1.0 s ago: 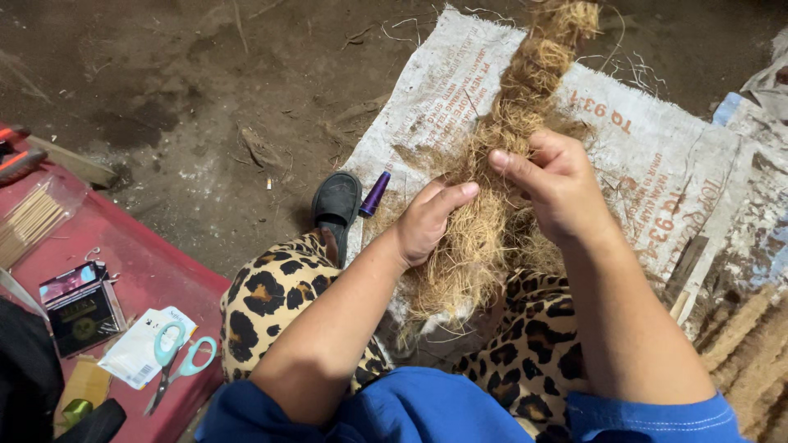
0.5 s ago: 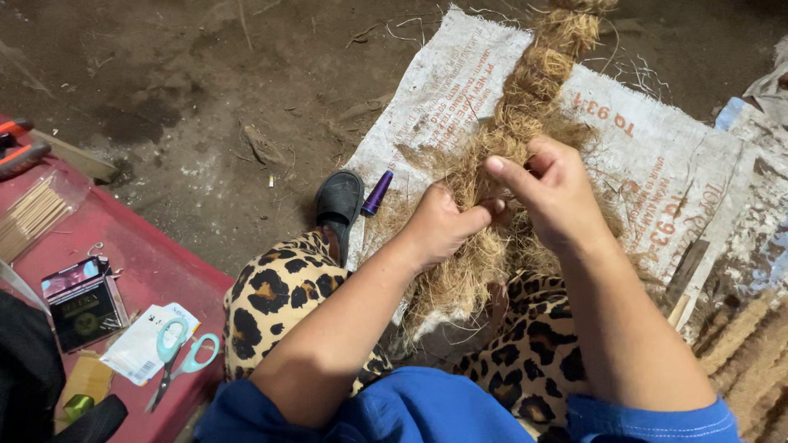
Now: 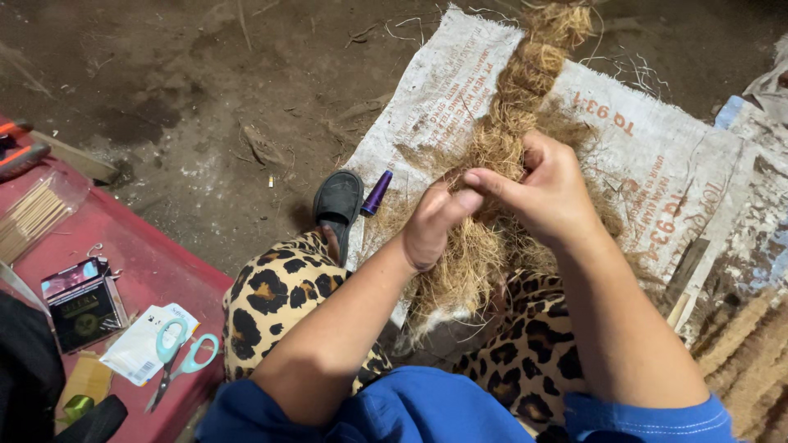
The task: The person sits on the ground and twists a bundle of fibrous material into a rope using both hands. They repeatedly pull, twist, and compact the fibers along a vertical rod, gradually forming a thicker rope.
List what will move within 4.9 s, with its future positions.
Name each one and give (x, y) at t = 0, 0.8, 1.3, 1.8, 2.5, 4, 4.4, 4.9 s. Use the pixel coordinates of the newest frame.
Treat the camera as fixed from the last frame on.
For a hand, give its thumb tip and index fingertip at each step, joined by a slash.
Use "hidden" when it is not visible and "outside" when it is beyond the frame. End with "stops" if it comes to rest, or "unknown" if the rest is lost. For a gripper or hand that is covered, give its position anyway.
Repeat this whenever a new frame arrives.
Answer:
rod wrapped in brown coconut fiber: (502, 141) (472, 139) (493, 147) (491, 158) (501, 143) (480, 143) (469, 143) (461, 144)
left hand: (477, 198)/(498, 191) (467, 179)/(474, 179) (468, 202)/(482, 224) (460, 220)/(455, 267) (448, 162)/(473, 145) (476, 184)/(450, 152) (467, 183)/(459, 145) (465, 170)/(449, 132)
right hand: (473, 177)/(497, 171) (524, 167)/(542, 196) (519, 164)/(544, 190) (483, 190)/(453, 178) (515, 157)/(498, 140) (492, 137)/(498, 141) (485, 136)/(492, 142) (489, 177)/(511, 200)

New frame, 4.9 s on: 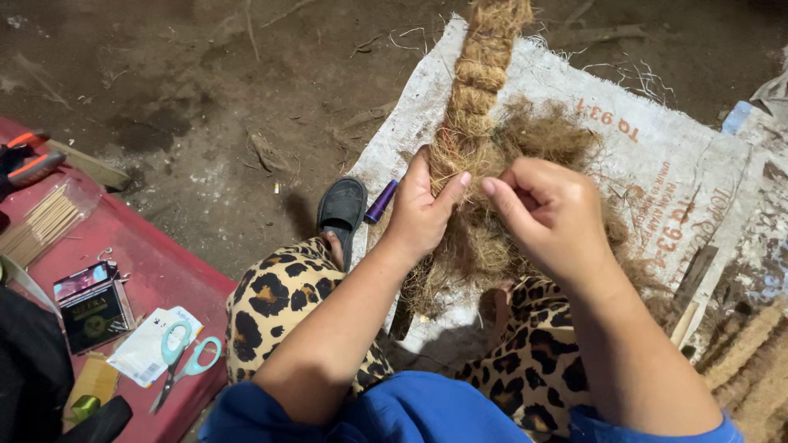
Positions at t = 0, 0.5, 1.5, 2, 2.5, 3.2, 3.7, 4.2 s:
rod wrapped in brown coconut fiber: (463, 150) (466, 148) (482, 151) (471, 146) (472, 148) (464, 148) (493, 149) (473, 154)
left hand: (467, 175)/(451, 138) (459, 194)/(467, 160) (442, 181)/(485, 178) (462, 183)/(447, 191) (465, 184)/(457, 189) (460, 178)/(467, 173) (481, 185)/(465, 199) (463, 185)/(476, 183)
right hand: (490, 182)/(512, 205) (491, 165)/(517, 192) (484, 168)/(495, 178) (494, 164)/(513, 146) (507, 177)/(534, 206) (506, 166)/(546, 200) (533, 174)/(567, 211) (511, 168)/(547, 196)

